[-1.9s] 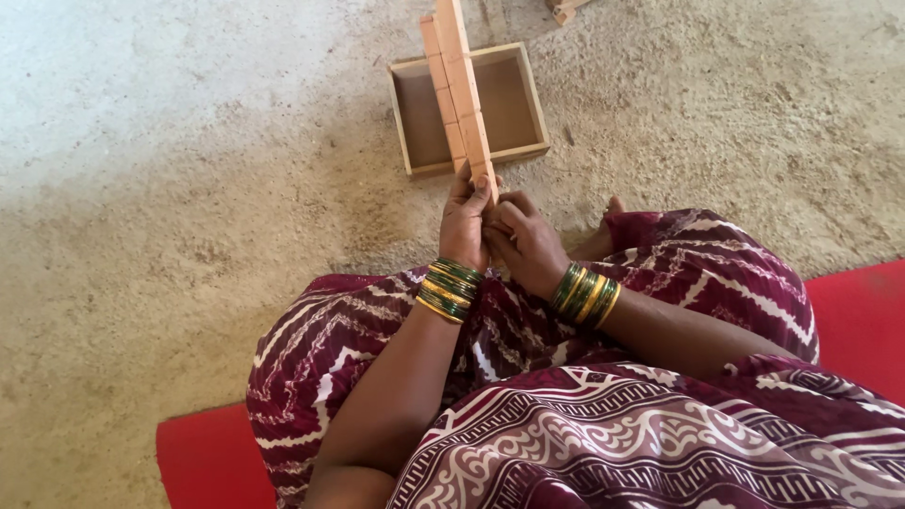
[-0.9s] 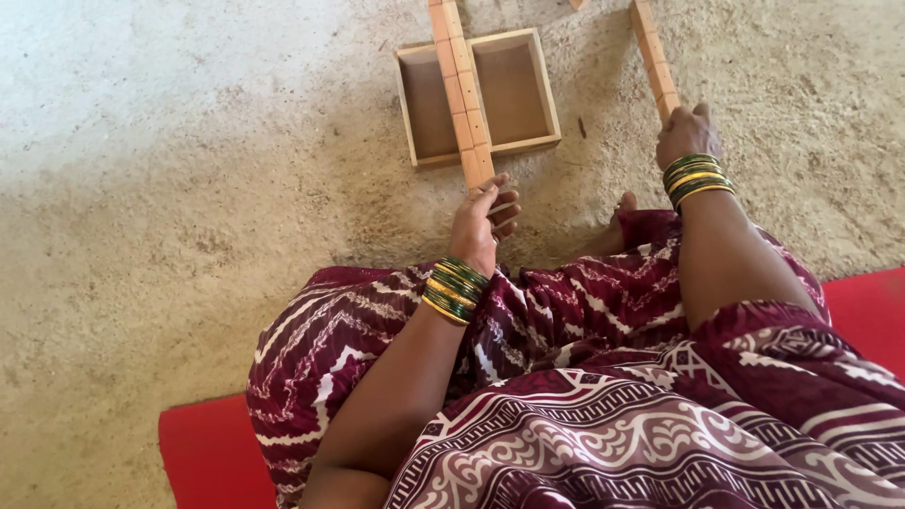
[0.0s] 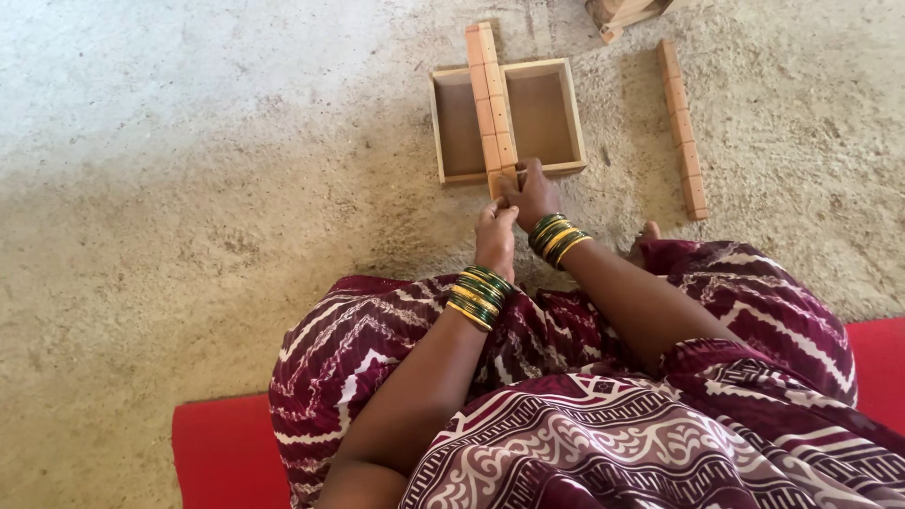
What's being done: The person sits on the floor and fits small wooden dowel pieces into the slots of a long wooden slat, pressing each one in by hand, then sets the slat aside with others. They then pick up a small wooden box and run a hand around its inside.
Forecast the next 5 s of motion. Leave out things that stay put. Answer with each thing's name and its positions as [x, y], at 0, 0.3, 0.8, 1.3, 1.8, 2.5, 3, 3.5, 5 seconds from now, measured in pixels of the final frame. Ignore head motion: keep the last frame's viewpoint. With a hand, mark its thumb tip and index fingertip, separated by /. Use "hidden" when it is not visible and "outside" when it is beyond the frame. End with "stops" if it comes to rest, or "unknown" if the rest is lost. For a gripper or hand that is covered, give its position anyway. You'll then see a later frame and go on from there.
notched wooden slat: [499, 109] [501, 111] [509, 183] [545, 186] [571, 215] [569, 202] [567, 209] [602, 159] [601, 166]
left hand: [514, 206]/[507, 197] [510, 206]/[503, 200] [510, 194]/[522, 196] [539, 229]/[537, 212] [544, 211]/[562, 240] [530, 207]/[547, 236] [542, 216]/[558, 214] [531, 247]/[526, 220] [522, 202]/[524, 185]
right hand: [494, 177]/[516, 161] [504, 175]/[518, 168] [541, 240]/[526, 231] [519, 252]/[503, 210] [627, 108]/[613, 103] [596, 132]/[582, 140] [603, 119]/[604, 143] [558, 158]/[570, 177] [593, 128]/[603, 145]

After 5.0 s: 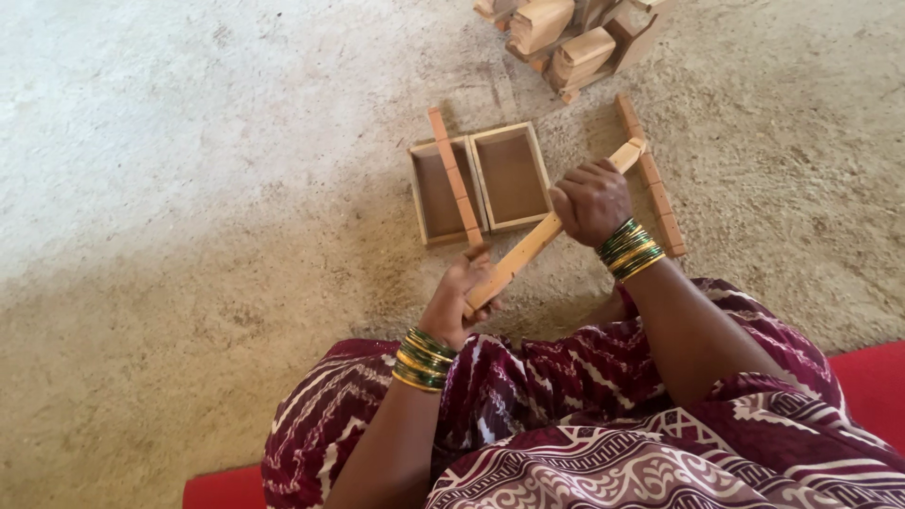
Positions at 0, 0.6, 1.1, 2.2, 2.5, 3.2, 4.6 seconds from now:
notched wooden slat: [554, 226] [553, 219] [529, 216] [415, 231] [429, 234] [479, 242] [511, 224]
left hand: [488, 264]/[492, 247] [481, 254]/[479, 232] [452, 246]/[461, 226] [423, 236]/[429, 226] [423, 237]/[440, 230] [479, 243]/[485, 222] [509, 255]/[507, 208]
right hand: [551, 190]/[565, 203] [560, 176]/[569, 188] [512, 233]/[515, 232] [468, 276]/[467, 237] [454, 303]/[436, 255] [477, 273]/[468, 232] [511, 159]/[497, 135]

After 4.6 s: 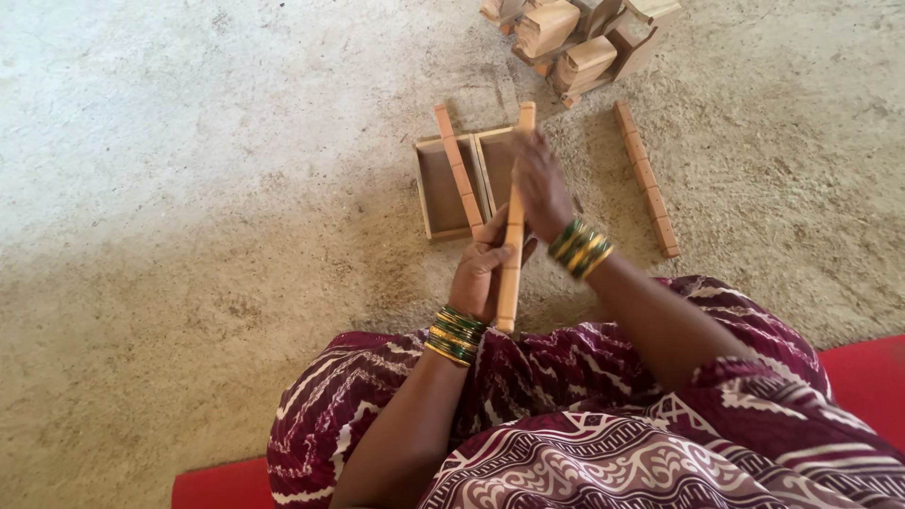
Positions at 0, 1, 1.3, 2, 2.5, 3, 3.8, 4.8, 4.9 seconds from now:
notched wooden slat: [516, 219] [542, 261] [526, 263] [539, 195] [471, 212] [435, 239] [450, 197] [558, 235] [563, 235]
left hand: [515, 248]/[513, 204] [553, 285]/[544, 242] [539, 280]/[528, 238] [512, 244]/[531, 264] [459, 239]/[488, 239] [418, 238]/[443, 230] [443, 219]/[484, 211] [541, 258]/[555, 281] [542, 260]/[558, 282]
right hand: [517, 156]/[505, 133] [581, 132]/[561, 136] [550, 160]/[540, 166] [541, 173]/[525, 177] [475, 245]/[485, 211] [489, 292]/[468, 262] [486, 295]/[463, 251] [584, 123]/[568, 127] [600, 122]/[580, 129]

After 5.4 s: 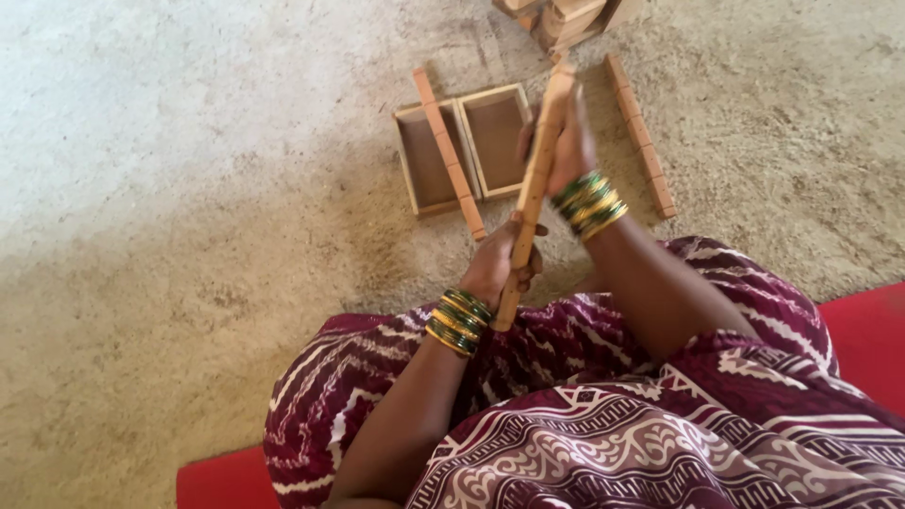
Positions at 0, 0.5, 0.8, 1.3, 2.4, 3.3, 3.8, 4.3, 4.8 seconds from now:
notched wooden slat: [532, 201] [494, 197] [457, 200] [390, 202] [394, 234] [403, 222] [439, 176] [667, 107] [663, 136]
left hand: [515, 214]/[544, 239] [481, 209]/[519, 231] [465, 208]/[494, 204] [358, 195]/[407, 202] [324, 196]/[371, 209] [373, 192]/[407, 195] [472, 192]/[485, 198] [483, 211]/[491, 209] [493, 222]/[500, 218]
right hand: [576, 89]/[533, 112] [493, 190]/[482, 209] [477, 222]/[484, 220] [479, 277]/[489, 279] [487, 290]/[497, 280] [482, 292]/[492, 288] [485, 254]/[490, 255] [672, 158]/[690, 174] [658, 162]/[686, 167]

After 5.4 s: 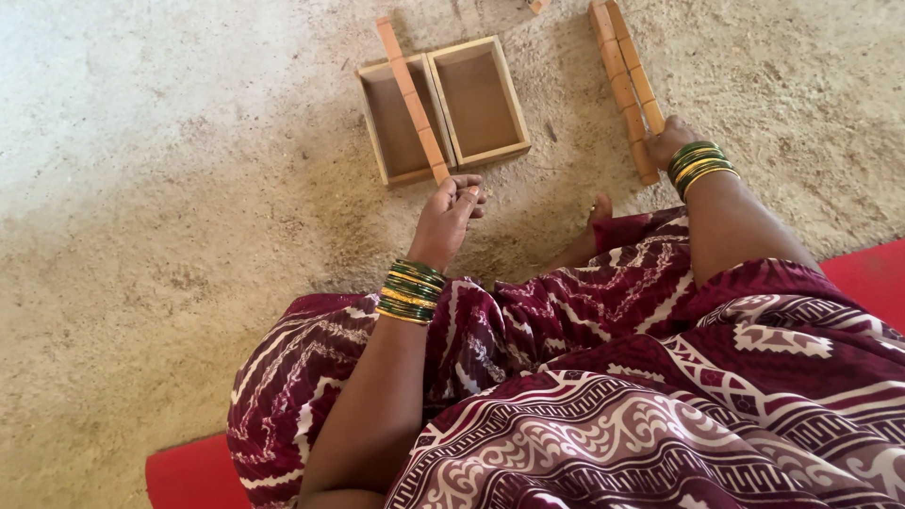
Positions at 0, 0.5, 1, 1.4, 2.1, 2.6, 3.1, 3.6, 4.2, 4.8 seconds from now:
notched wooden slat: [417, 109] [417, 109] [415, 103] [428, 134] [469, 173] [472, 169] [479, 170] [479, 165] [474, 165] [466, 167]
left hand: [475, 189]/[480, 183] [476, 192]/[476, 186] [451, 178]/[439, 171] [446, 178]/[445, 180] [449, 166]/[477, 192] [438, 168]/[481, 208] [452, 173]/[472, 171] [455, 160]/[487, 148] [449, 161]/[484, 182] [453, 158]/[481, 167]
right hand: [640, 134]/[669, 120] [630, 105]/[627, 101] [440, 171]/[458, 169] [446, 189]/[459, 216] [481, 189]/[469, 188] [492, 162]/[462, 155] [486, 171]/[471, 145] [481, 145]/[475, 135] [492, 143]/[483, 138] [471, 161]/[471, 150]

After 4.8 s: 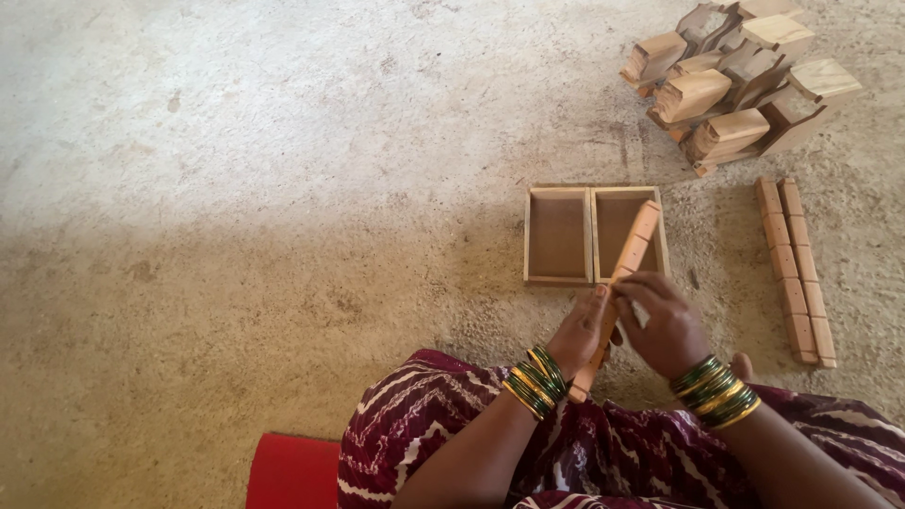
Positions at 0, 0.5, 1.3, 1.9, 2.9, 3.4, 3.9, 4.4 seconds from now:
notched wooden slat: [614, 301] [604, 297] [619, 298] [619, 302] [634, 313] [615, 301] [638, 311] [627, 306]
left hand: [600, 289]/[623, 303] [594, 282]/[610, 309] [602, 294]/[620, 300] [611, 303]/[619, 295] [619, 313]/[625, 317] [597, 302]/[615, 298] [619, 315]/[633, 304] [607, 308]/[625, 294]
right hand: [618, 297]/[619, 287] [603, 324]/[600, 306] [636, 290]/[625, 280] [640, 292]/[627, 275] [676, 272]/[665, 255] [628, 304]/[622, 294] [690, 266]/[681, 249] [672, 275]/[654, 257]

